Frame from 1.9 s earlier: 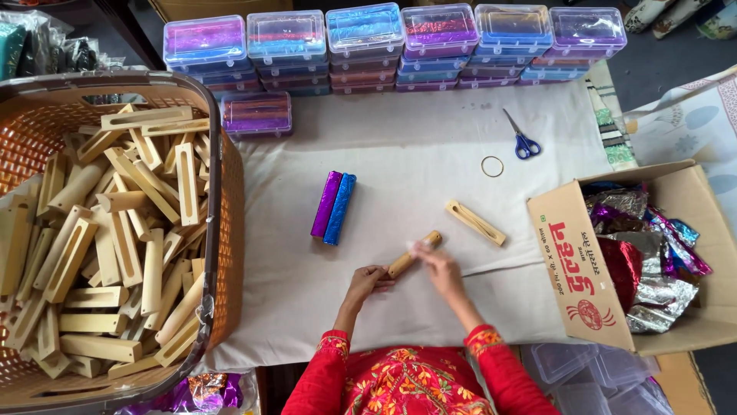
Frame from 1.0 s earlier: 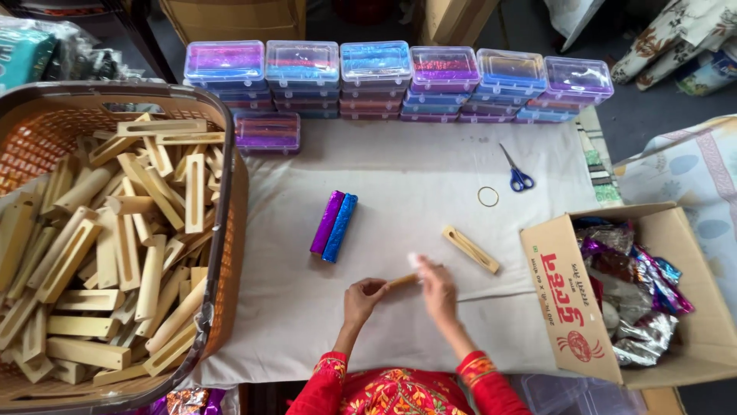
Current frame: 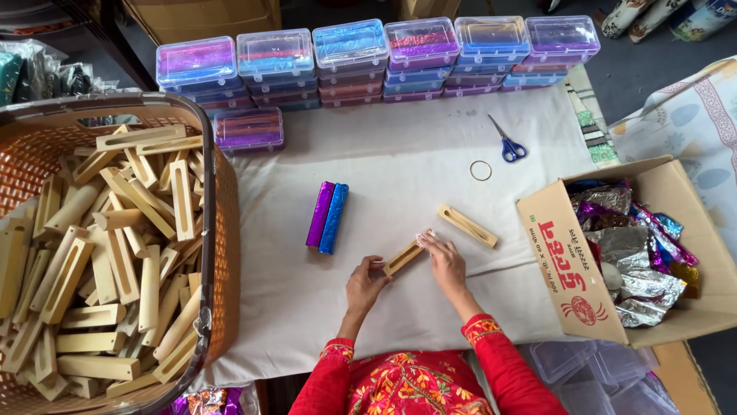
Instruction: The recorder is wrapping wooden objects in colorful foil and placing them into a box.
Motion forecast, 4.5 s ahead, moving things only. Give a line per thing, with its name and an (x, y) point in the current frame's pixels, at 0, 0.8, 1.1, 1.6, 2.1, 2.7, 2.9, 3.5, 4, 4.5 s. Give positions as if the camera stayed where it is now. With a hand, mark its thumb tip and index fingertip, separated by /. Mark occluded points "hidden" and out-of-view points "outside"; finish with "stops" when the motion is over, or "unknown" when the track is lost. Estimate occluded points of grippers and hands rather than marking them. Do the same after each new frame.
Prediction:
slotted wooden stick: (405, 256) (408, 260) (411, 259) (400, 266) (388, 281) (394, 256) stops
pale slotted wooden stick: (468, 226) (468, 226) (468, 226) (456, 230) (399, 252) (379, 255) (383, 254) (381, 250) (385, 244) hidden
small white-pink cloth: (425, 237) (428, 231) (508, 213) (507, 222) stops
left hand: (389, 279)/(379, 259) (384, 275)/(388, 278) (382, 279)/(383, 277) (365, 284)/(364, 270) (359, 304)/(360, 288) (359, 287)/(355, 276) (337, 293)/(336, 285) (335, 305)/(335, 298) (336, 308)/(337, 301) (338, 310)/(339, 304)
right hand: (432, 255)/(418, 240) (438, 240)/(429, 225) (481, 239)/(491, 211) (459, 252)/(459, 236) (418, 265)/(410, 249) (406, 274)/(402, 253) (407, 263)/(402, 245) stops

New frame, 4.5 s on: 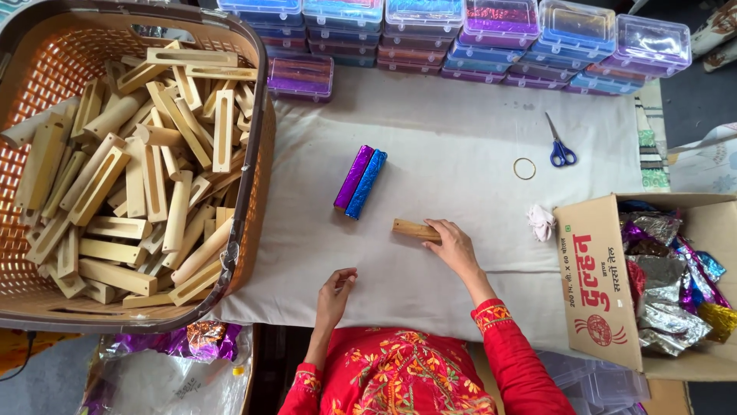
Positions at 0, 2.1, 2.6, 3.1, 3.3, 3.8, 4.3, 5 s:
red and silver foil sheet: (636, 281) (636, 281) (655, 279) (704, 291) (722, 300) (596, 264) (437, 274) (415, 272)
right hand: (425, 244)/(427, 220) (599, 269)/(630, 262) (618, 277)/(622, 284) (665, 288)/(662, 290) (688, 297)/(689, 296) (508, 266)/(503, 276) (382, 319)/(389, 307) (394, 311)/(392, 300)

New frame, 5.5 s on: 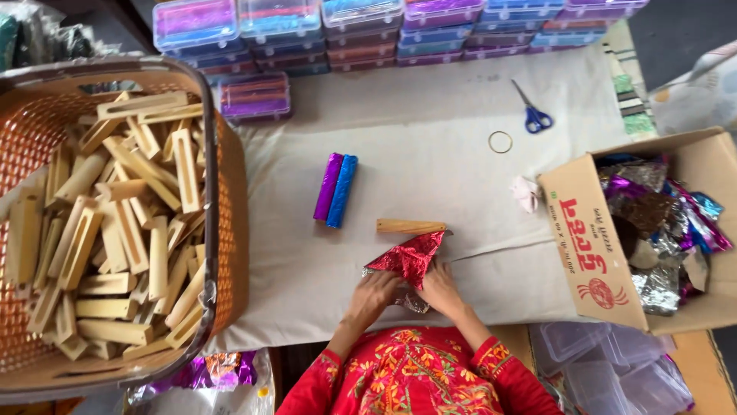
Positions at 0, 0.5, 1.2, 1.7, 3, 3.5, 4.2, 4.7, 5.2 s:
slotted wooden stick: (411, 227) (411, 227) (406, 233) (462, 243) (412, 261) (415, 259) hidden hidden hidden
red and silver foil sheet: (407, 265) (400, 270) (376, 280) (403, 257) (405, 225) stops
left hand: (385, 289)/(394, 274) (398, 302)/(384, 272) (364, 309)/(359, 273) (393, 276)/(383, 248) (401, 273)/(399, 254) (401, 274)/(401, 255) (406, 270)/(409, 254) (402, 262)/(405, 243) (403, 261)/(403, 238)
right hand: (409, 289)/(413, 261) (418, 237)/(416, 225) (419, 247)/(408, 226) (469, 258)/(468, 233) (416, 270)/(409, 252) (417, 268)/(412, 249) (421, 255)/(421, 248) (419, 261)/(415, 239) (419, 260)/(418, 240)

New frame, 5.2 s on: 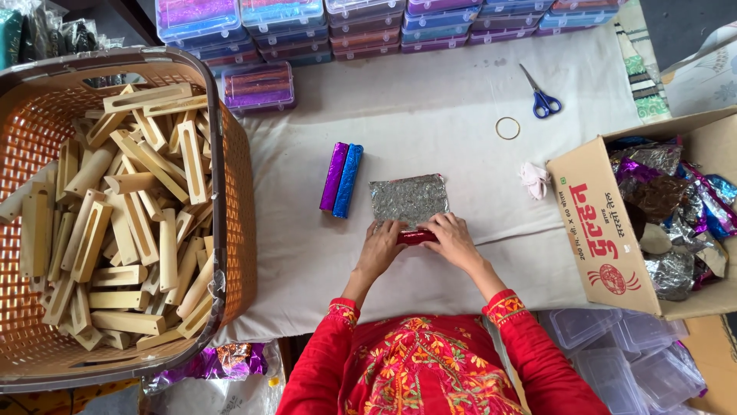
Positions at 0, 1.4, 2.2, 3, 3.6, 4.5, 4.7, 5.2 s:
red and silver foil sheet: (410, 209) (408, 221) (408, 228) (411, 229) (412, 233) (413, 235) (413, 234) (404, 212)
left hand: (405, 247)/(405, 224) (391, 251)/(386, 229) (387, 246)/(379, 240) (383, 237)/(359, 215) (383, 239)/(386, 233) (398, 242)/(400, 232) (396, 241)/(399, 229) (384, 232)/(384, 214)
right hand: (421, 245)/(420, 225) (430, 240)/(429, 220) (429, 240)/(433, 224) (429, 234)/(435, 227) (428, 231)/(445, 195) (429, 245)/(427, 230) (434, 238)/(432, 227) (445, 230)/(456, 211)

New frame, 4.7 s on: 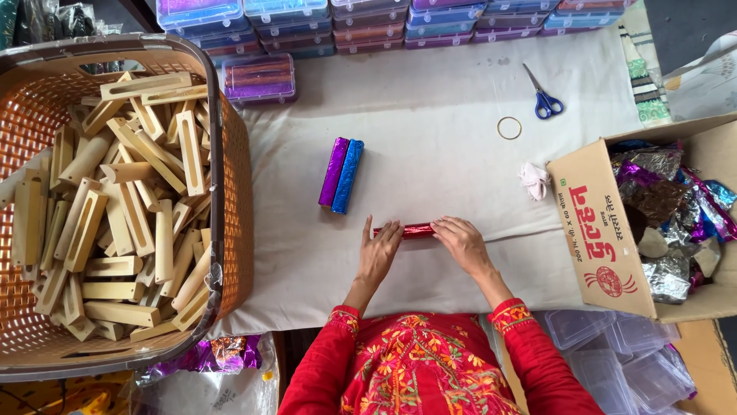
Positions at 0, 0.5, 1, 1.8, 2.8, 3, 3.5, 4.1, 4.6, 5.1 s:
red and silver foil sheet: (415, 231) (406, 209) (341, 168) (355, 178) (419, 253) (417, 253) (419, 255) (410, 249) (332, 167) (335, 176)
left hand: (398, 238)/(401, 226) (385, 229)/(386, 211) (335, 183)/(330, 176) (340, 192)/(337, 184) (396, 260)/(410, 264) (395, 262)/(410, 265) (399, 266)/(416, 268) (389, 258)/(405, 260) (321, 179)/(318, 171) (325, 187)/(315, 178)
right hand: (436, 235)/(434, 224) (447, 228)/(459, 208) (449, 230)/(458, 212) (451, 232)/(459, 213) (455, 212)/(444, 208) (454, 231)/(440, 204) (440, 223)/(431, 207) (461, 208)/(444, 205) (453, 216)/(446, 215) (454, 218)/(448, 216)

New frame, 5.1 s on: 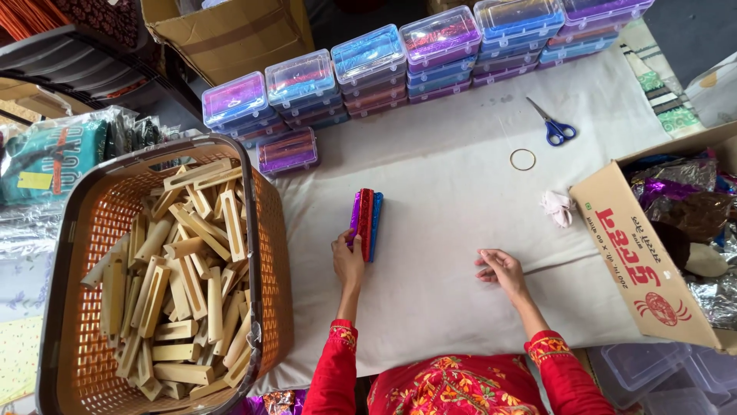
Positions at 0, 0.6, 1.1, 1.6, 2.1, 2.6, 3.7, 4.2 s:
red and silver foil sheet: (364, 224) (371, 222) (390, 225) (407, 238) (392, 227) (371, 222) stops
left hand: (356, 234)/(347, 228) (356, 236)/(352, 235) (389, 251)/(377, 239) (402, 262)/(394, 252) (383, 251)/(379, 244) (358, 240)/(355, 236) (361, 243)/(352, 242) (371, 244)/(350, 239)

